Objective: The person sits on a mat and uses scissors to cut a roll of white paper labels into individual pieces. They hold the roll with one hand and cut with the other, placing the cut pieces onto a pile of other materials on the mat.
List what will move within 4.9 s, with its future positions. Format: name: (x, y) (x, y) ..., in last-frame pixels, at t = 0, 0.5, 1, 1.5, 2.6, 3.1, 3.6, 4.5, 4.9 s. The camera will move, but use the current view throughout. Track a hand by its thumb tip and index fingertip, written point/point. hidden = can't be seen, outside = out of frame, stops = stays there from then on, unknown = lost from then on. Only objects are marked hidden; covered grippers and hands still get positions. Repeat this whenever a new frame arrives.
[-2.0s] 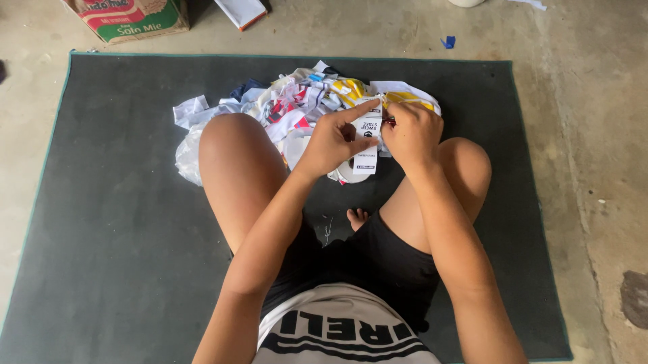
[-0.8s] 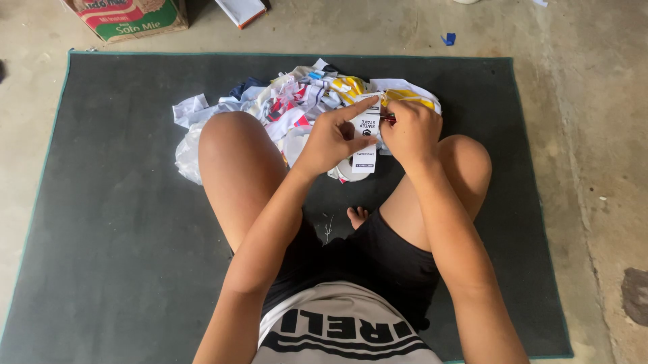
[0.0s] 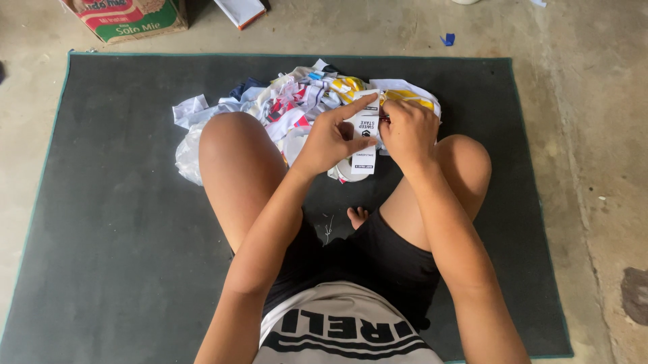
small thread snips with red handle: (385, 119) (383, 117) (381, 117) (381, 118) (381, 114) (391, 122) (397, 117) (399, 124) (387, 123)
long white printed label strip: (366, 132) (365, 132) (364, 132) (363, 133) (364, 129) (366, 113) (377, 121) (375, 122) (366, 116)
left hand: (371, 142)/(371, 100) (370, 142)/(372, 98) (371, 143)/(372, 98) (370, 143)/(371, 98) (367, 144)/(367, 102) (370, 150)/(373, 111) (317, 137)/(315, 130) (294, 138)/(289, 150) (358, 108)/(355, 101)
right hand: (387, 117)/(388, 117) (388, 115)/(387, 116) (386, 115)/(386, 116) (387, 117)/(385, 115) (382, 112)/(386, 110) (367, 122)/(362, 125) (374, 116)/(372, 122) (374, 123)/(373, 125) (363, 123)/(363, 124)

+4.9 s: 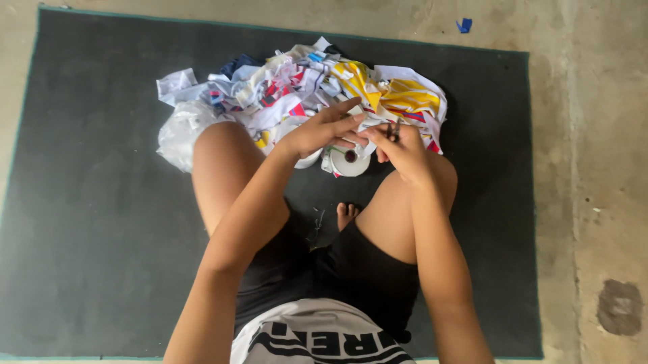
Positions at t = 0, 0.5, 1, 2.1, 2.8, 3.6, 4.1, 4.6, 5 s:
small thread snips with red handle: (393, 132) (354, 163) (356, 173) (387, 175) (398, 145) (388, 139) (383, 144) stops
long white printed label strip: (371, 123) (328, 129) (333, 139) (359, 144) (343, 144) (358, 156) stops
left hand: (362, 117)/(360, 102) (312, 100)/(306, 73) (335, 110)/(316, 61) (353, 139)/(355, 99) (346, 149)/(338, 97) (363, 163)/(364, 119) (362, 167)/(367, 122) (361, 164)/(364, 119) (359, 163)/(362, 119)
right hand: (366, 130)/(366, 130) (339, 178)/(357, 181) (338, 188)/(351, 184) (360, 184)/(355, 182) (377, 137)/(384, 134) (392, 129)/(388, 135) (390, 136)/(385, 141) stops

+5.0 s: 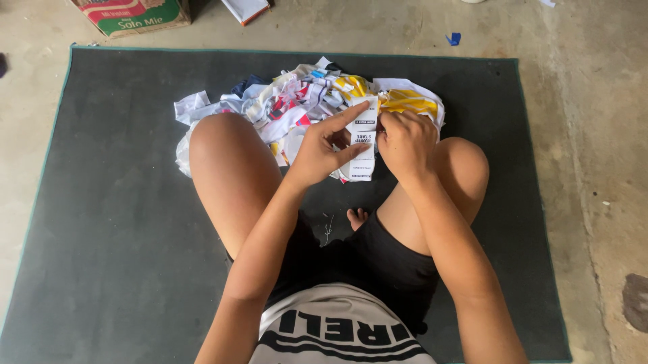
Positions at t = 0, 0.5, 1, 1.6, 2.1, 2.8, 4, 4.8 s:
small thread snips with red handle: (381, 131) (379, 130) (377, 129) (376, 131) (375, 131) (388, 122) (386, 136) (478, 136)
long white printed label strip: (362, 139) (363, 139) (361, 139) (361, 140) (362, 139) (352, 112) (356, 115) (451, 109)
cut white label piece: hidden hidden hidden hidden hidden (349, 151) (352, 156) (315, 151)
left hand: (363, 148)/(363, 106) (364, 149)/(364, 107) (364, 149)/(364, 107) (365, 150)/(365, 107) (365, 152)/(366, 109) (351, 140)/(350, 101) (357, 147)/(358, 120) (312, 153)/(308, 142)
right hand: (390, 126)/(386, 130) (389, 128)/(386, 131) (386, 127)/(384, 130) (386, 125)/(384, 129) (384, 124)/(382, 132) (362, 125)/(357, 118) (375, 106)/(368, 107) (477, 113)/(480, 105)

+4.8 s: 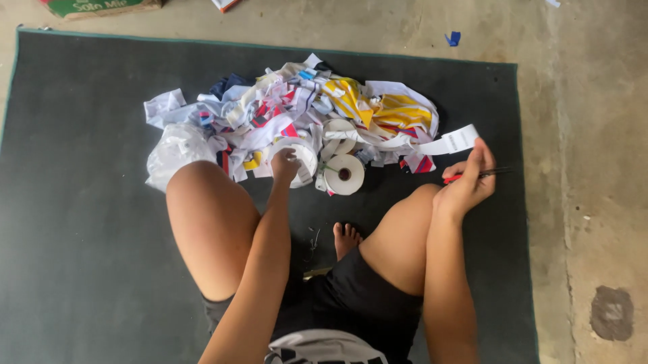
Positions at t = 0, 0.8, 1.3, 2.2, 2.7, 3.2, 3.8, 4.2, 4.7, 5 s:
small thread snips with red handle: (476, 175) (427, 161) (403, 145) (404, 163) (402, 170) (399, 144) (403, 145) (383, 146) (382, 153) (381, 164)
long white printed label strip: (450, 143) (392, 141) (369, 144) (354, 160) (340, 168) (337, 165) (354, 161) (352, 168) (358, 183) (362, 188)
left hand: (298, 162)/(294, 150) (310, 153)/(293, 145) (339, 166)/(338, 144) (358, 147)/(358, 131) (341, 156)/(342, 135) (338, 163)/(341, 134) (355, 157)/(360, 130) (357, 171)/(362, 138) (367, 189)/(376, 147) (371, 195)/(380, 154)
right hand: (478, 150)/(481, 141) (413, 141)/(414, 134) (381, 136)/(382, 132) (372, 158)/(365, 157) (370, 169)/(364, 163) (386, 151)/(389, 143) (415, 111)/(397, 146) (388, 123)/(392, 158) (388, 136)/(389, 163) (382, 139)/(384, 166)

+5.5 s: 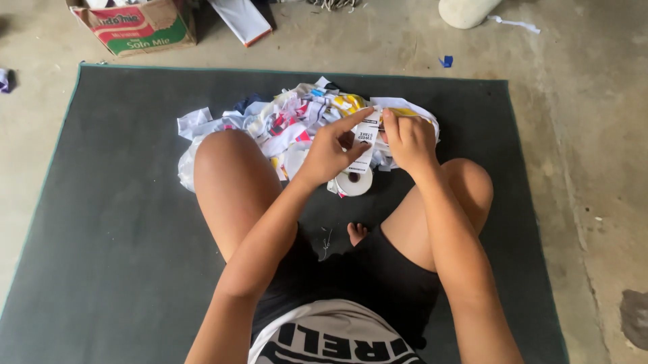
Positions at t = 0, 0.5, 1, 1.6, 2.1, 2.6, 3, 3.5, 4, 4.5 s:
small thread snips with red handle: (383, 131) hidden hidden hidden hidden hidden hidden hidden (371, 126) (401, 115)
long white printed label strip: (364, 140) (365, 137) (363, 140) (365, 139) (364, 138) (363, 139) (363, 139) (364, 140) (366, 134) (362, 107)
left hand: (369, 147)/(373, 111) (369, 146)/(372, 110) (369, 146)/(373, 107) (371, 147)/(375, 109) (368, 146)/(371, 110) (367, 148)/(370, 110) (368, 149)/(370, 111) (369, 150)/(371, 112) (370, 151)/(373, 113) (363, 144)/(362, 99)
right hand: (383, 111)/(387, 140) (381, 111)/(385, 139) (381, 113)/(390, 136) (379, 114)/(385, 139) (379, 112)/(387, 137) (379, 113)/(388, 137) (379, 114)/(389, 137) (378, 115)/(387, 137) (376, 113)/(388, 135) (422, 89)/(385, 121)

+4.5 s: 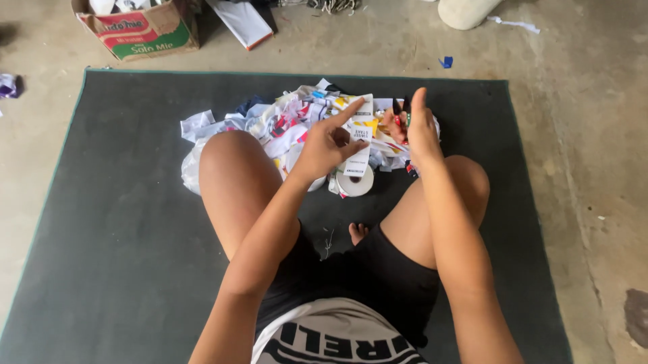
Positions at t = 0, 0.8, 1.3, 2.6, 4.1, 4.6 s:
small thread snips with red handle: (401, 115) (409, 106) (417, 111) (383, 108) (386, 128) (396, 128)
long white printed label strip: (362, 108) (381, 107) (388, 111) (362, 96) (344, 116) (346, 119)
cut white label piece: (357, 152) (323, 140) (311, 160) (313, 166) stops
left hand: (364, 145)/(362, 100) (326, 142)/(323, 126) (306, 155)/(306, 154) (348, 74)/(353, 59) (354, 108)/(351, 75) (353, 111)/(351, 82)
right hand: (420, 90)/(385, 122) (391, 100)/(395, 116) (396, 103)/(400, 114) (363, 106)/(372, 117) (401, 102)/(367, 135) (405, 107)/(392, 141)

